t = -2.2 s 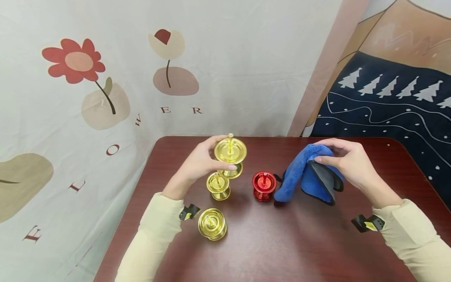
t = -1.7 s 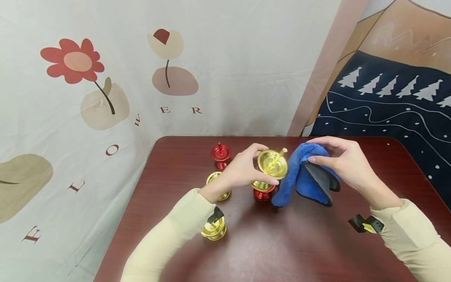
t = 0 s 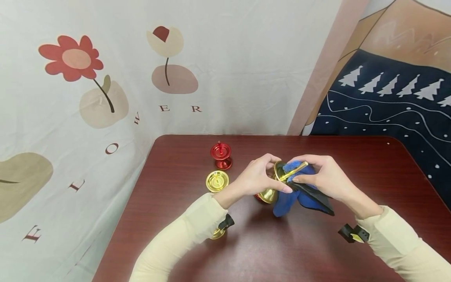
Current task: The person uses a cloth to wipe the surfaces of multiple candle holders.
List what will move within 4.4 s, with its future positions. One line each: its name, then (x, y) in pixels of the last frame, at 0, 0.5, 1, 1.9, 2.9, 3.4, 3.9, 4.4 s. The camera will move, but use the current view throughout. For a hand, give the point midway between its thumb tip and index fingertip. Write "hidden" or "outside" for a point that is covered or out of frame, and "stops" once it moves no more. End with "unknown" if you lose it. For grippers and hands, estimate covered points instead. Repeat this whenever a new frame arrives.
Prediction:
gold candle holder: (276, 182) (277, 185) (280, 187) (276, 186) (277, 189) (275, 168) stops
blue and gray cloth: (301, 190) (303, 194) (309, 193) (305, 193) (308, 193) (316, 173) (299, 185) (301, 190)
left hand: (280, 176) (281, 179) (282, 181) (279, 176) (278, 177) (270, 162) (275, 166) (276, 168)
right hand: (284, 171) (286, 174) (293, 172) (285, 175) (290, 172) (312, 150) (293, 166) (290, 171)

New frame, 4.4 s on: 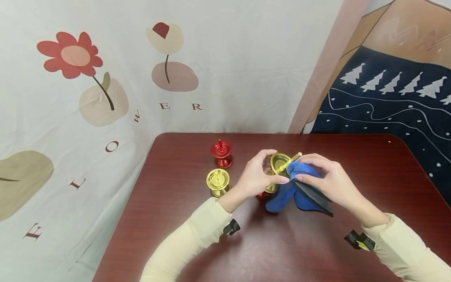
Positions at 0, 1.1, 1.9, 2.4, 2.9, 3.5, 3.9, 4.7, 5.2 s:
gold candle holder: (278, 168) (277, 166) (282, 178) (275, 163) (282, 169) (279, 171) (275, 162) (280, 171) (274, 160)
blue and gray cloth: (302, 189) (300, 186) (305, 174) (299, 184) (306, 176) (302, 175) (295, 179) (303, 176) (304, 168)
left hand: (277, 166) (277, 163) (279, 169) (274, 158) (275, 161) (277, 166) (273, 159) (279, 166) (269, 153)
right hand: (291, 170) (288, 161) (286, 159) (287, 159) (290, 150) (285, 153) (284, 154) (286, 154) (296, 145)

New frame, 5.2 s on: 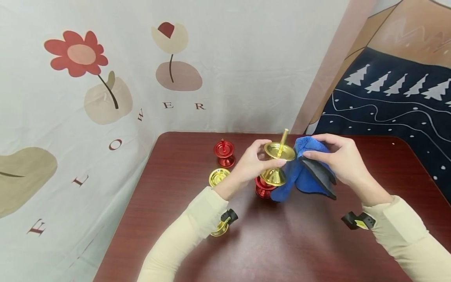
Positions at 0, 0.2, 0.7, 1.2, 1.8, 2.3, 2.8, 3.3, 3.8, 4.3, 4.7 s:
blue and gray cloth: (307, 169) (307, 170) (300, 175) (298, 178) (298, 177) (297, 177) (296, 178) (296, 177) (298, 177) stops
left hand: (273, 153) (267, 146) (273, 152) (275, 163) (275, 163) (274, 163) (270, 163) (273, 163) (271, 163) (273, 161) (269, 162)
right hand: (300, 145) (301, 147) (292, 152) (290, 155) (290, 154) (291, 154) (289, 154) (286, 153) (292, 153) stops

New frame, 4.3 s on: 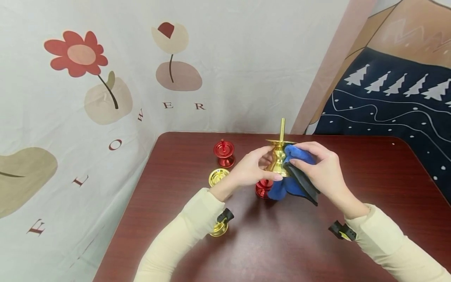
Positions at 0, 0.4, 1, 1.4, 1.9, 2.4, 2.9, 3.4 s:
gold candle holder: (279, 156) (283, 156) (281, 158) (282, 162) (259, 144) (202, 142) (180, 163) (182, 178)
blue and gray cloth: (296, 175) (299, 175) (298, 177) (300, 179) (312, 170) (341, 166) (342, 172) (322, 182)
left hand: (273, 161) (269, 162) (271, 160) (271, 150) (247, 137) (188, 137) (168, 160) (170, 175)
right hand: (287, 152) (290, 152) (289, 154) (291, 156) (312, 147) (344, 142) (342, 152) (317, 167)

